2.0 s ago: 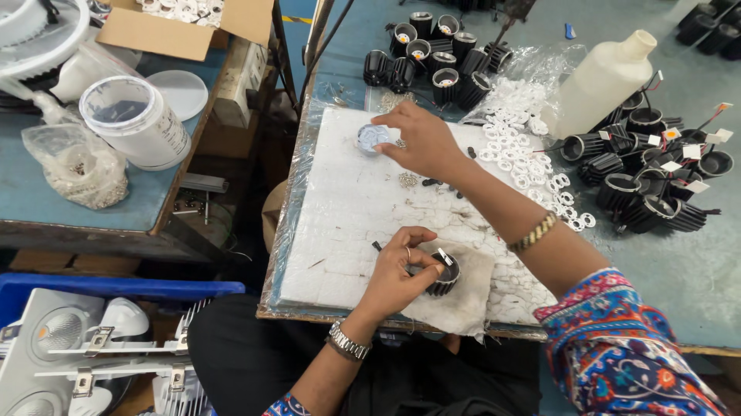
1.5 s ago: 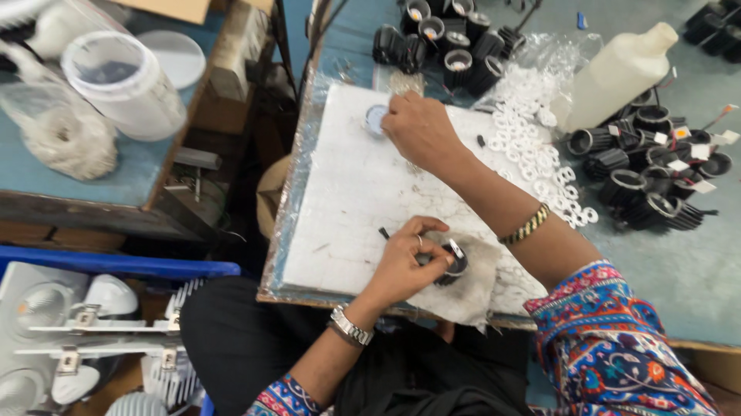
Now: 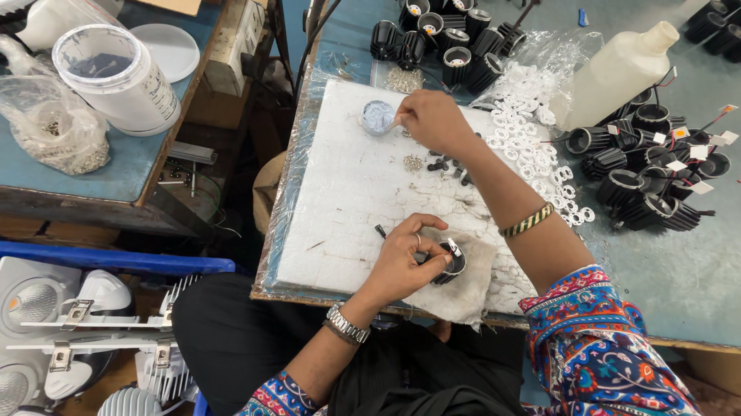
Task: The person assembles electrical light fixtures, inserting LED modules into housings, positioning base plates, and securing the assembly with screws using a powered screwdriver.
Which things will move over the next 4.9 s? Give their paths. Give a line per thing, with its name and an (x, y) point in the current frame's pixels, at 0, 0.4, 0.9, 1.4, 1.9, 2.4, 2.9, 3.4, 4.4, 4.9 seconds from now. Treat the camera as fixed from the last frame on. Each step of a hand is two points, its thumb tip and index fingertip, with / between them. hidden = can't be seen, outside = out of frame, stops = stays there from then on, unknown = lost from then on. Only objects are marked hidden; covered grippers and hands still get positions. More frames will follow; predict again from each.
black finned light housing with cable: (448, 263) (450, 265) (447, 266) (448, 252) (451, 249) (453, 247) (452, 242) (451, 242) (448, 243) (446, 250)
round white LED module: (454, 247) (456, 250) (453, 248) (445, 231) (440, 218) (446, 227) (445, 225) (444, 224) (441, 225) (446, 237)
thin paste applicator stick: (390, 122) (394, 119) (395, 108) (486, 166) (470, 210) (458, 221) (457, 225) (458, 225) (472, 211) (405, 121)
left hand: (445, 262)/(445, 263) (446, 264)/(446, 264) (445, 262)/(445, 263) (442, 245)/(444, 246) (437, 233)/(443, 233) (445, 242)/(451, 238) (443, 240)/(447, 232) (442, 240)/(448, 230) (440, 239)/(445, 234) (442, 251)/(446, 243)
right hand: (399, 117)/(402, 117) (404, 116)/(408, 120) (411, 105)/(411, 107) (503, 172)/(492, 171) (488, 215)/(487, 201) (475, 223)/(474, 213) (473, 230)/(471, 220) (477, 229)/(474, 218) (485, 210)/(482, 203) (418, 123)/(419, 120)

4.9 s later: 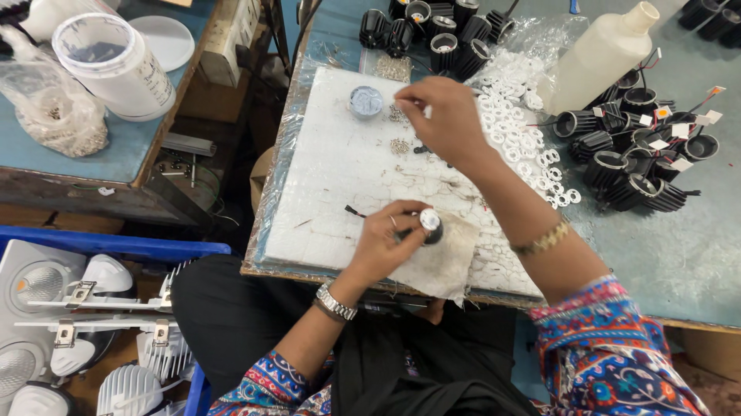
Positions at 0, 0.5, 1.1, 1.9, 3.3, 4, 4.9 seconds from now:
black finned light housing with cable: (430, 231) (429, 233) (428, 234) (422, 235) (419, 235) (417, 240) (414, 239)
round white LED module: (430, 218) (432, 224) (434, 228) (431, 227) (428, 231) (429, 239) (425, 239)
left hand: (425, 232)/(429, 225) (427, 234)/(429, 230) (425, 235)/(424, 232) (422, 231)/(419, 231) (416, 236)/(429, 213) (416, 240)/(420, 236) (413, 239)/(417, 235)
right hand: (401, 105)/(402, 102) (386, 109)/(384, 95) (434, 243)/(434, 218) (430, 232)/(439, 220) (430, 249)/(437, 221) (437, 250)/(439, 237) (436, 240)/(431, 234)

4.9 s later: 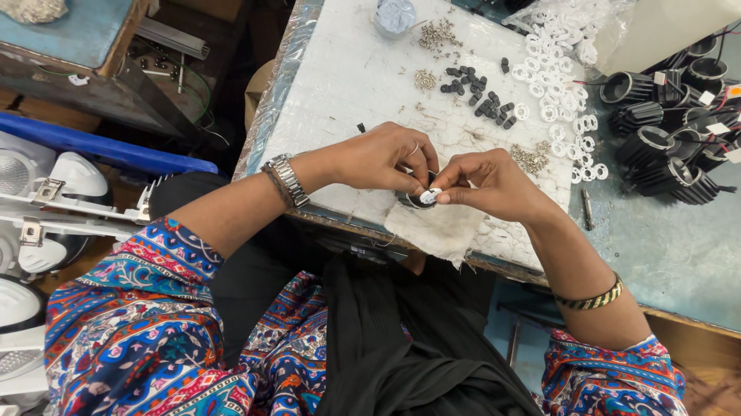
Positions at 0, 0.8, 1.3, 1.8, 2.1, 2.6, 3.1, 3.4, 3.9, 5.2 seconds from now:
beige cloth rag: (437, 226) (437, 226) (437, 226) (444, 214) (446, 217) (444, 212) (442, 211) (422, 226) stops
left hand: (417, 194)/(421, 191) (413, 188)/(415, 185) (413, 188)/(417, 184) (414, 199)/(417, 195) (415, 202)/(416, 197) (415, 203)/(420, 196) (414, 199)/(417, 193) (415, 197)/(419, 192) (410, 199)/(415, 191) (413, 185)/(407, 180)
right hand: (441, 198)/(436, 192) (597, 216)/(507, 156) (474, 183)/(482, 168) (472, 193)/(480, 191) (477, 196)/(479, 190) (484, 189)/(483, 189) (489, 179)/(488, 190) (502, 175)/(493, 174) (434, 211)/(438, 175) (420, 209)/(426, 195)

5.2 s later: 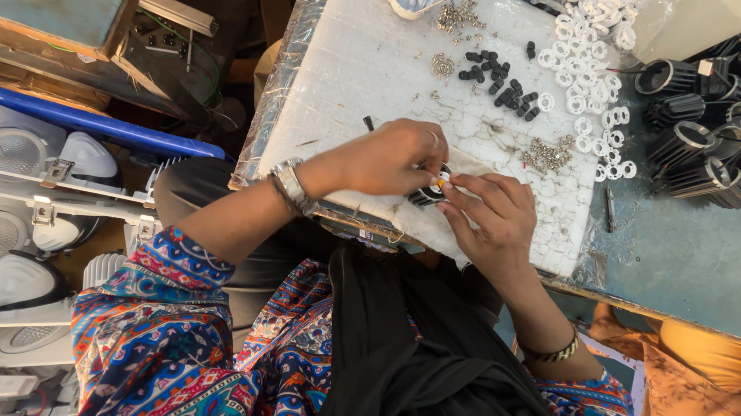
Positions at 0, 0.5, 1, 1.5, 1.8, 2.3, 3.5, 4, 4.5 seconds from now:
black finned light housing with cable: (428, 190) (435, 195) hidden hidden hidden hidden (459, 172) (509, 236) (491, 256)
round white LED module: (440, 181) (443, 184) hidden hidden hidden hidden (462, 171) hidden hidden
left hand: (433, 179)/(426, 173) (431, 183)/(433, 173) (439, 186)/(438, 179) (430, 188)/(429, 183) (428, 189)/(431, 184) (436, 196)/(435, 190) (399, 182)/(420, 145) (457, 248)/(423, 246) (427, 270)/(404, 263)
right hand: (439, 204)/(447, 190) (439, 211)/(449, 191) (439, 220)/(451, 192) (445, 219)/(461, 187) (452, 216)/(470, 184) (451, 220)/(464, 192) (446, 193)/(463, 176) (528, 246)/(521, 240) (507, 272)/(495, 262)

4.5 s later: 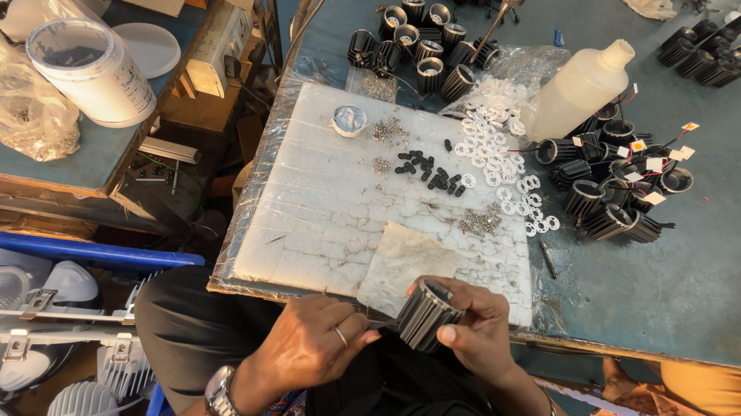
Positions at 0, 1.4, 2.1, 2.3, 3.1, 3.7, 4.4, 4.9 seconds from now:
black finned light housing with cable: (428, 317) (416, 380) (412, 304) (400, 267) (410, 271) stops
round white LED module: hidden (413, 388) (402, 287) (400, 264) (406, 267) stops
left hand: (377, 337)/(356, 333) (363, 346)/(366, 356) (358, 287)/(377, 276) (375, 253)/(378, 242) (383, 287)/(403, 270) (384, 284)/(384, 271) (396, 297)/(403, 267) (402, 291)/(403, 264)
right hand: (442, 329)/(436, 322) (420, 400)/(425, 398) (398, 323)/(416, 307) (384, 282)/(400, 269) (392, 285)/(408, 271) (397, 293)/(407, 273) (402, 291)/(405, 274) (407, 293)/(409, 269)

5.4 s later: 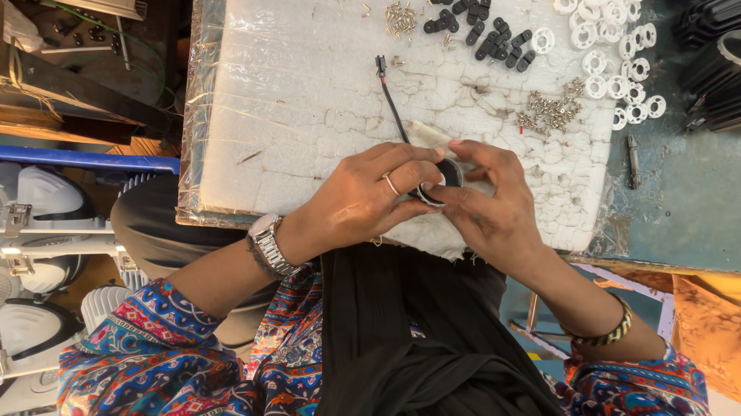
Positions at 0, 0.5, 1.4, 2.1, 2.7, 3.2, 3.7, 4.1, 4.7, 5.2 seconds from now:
black finned light housing with cable: (440, 183) (437, 172) (433, 178) (435, 174) (430, 175) (425, 175) (422, 178) (421, 180) stops
round white LED module: (438, 181) (433, 169) (431, 175) (431, 173) (428, 175) (425, 175) (422, 178) stops
left hand: (429, 214)/(432, 179) (430, 209)/(429, 181) (423, 208)/(427, 176) (424, 194)/(416, 175) (434, 199)/(425, 173) (433, 196)/(421, 174) (441, 212)/(420, 178) stops
right hand: (443, 203)/(433, 185) (440, 198)/(440, 180) (432, 201)/(458, 164) (634, 17)/outside unknown

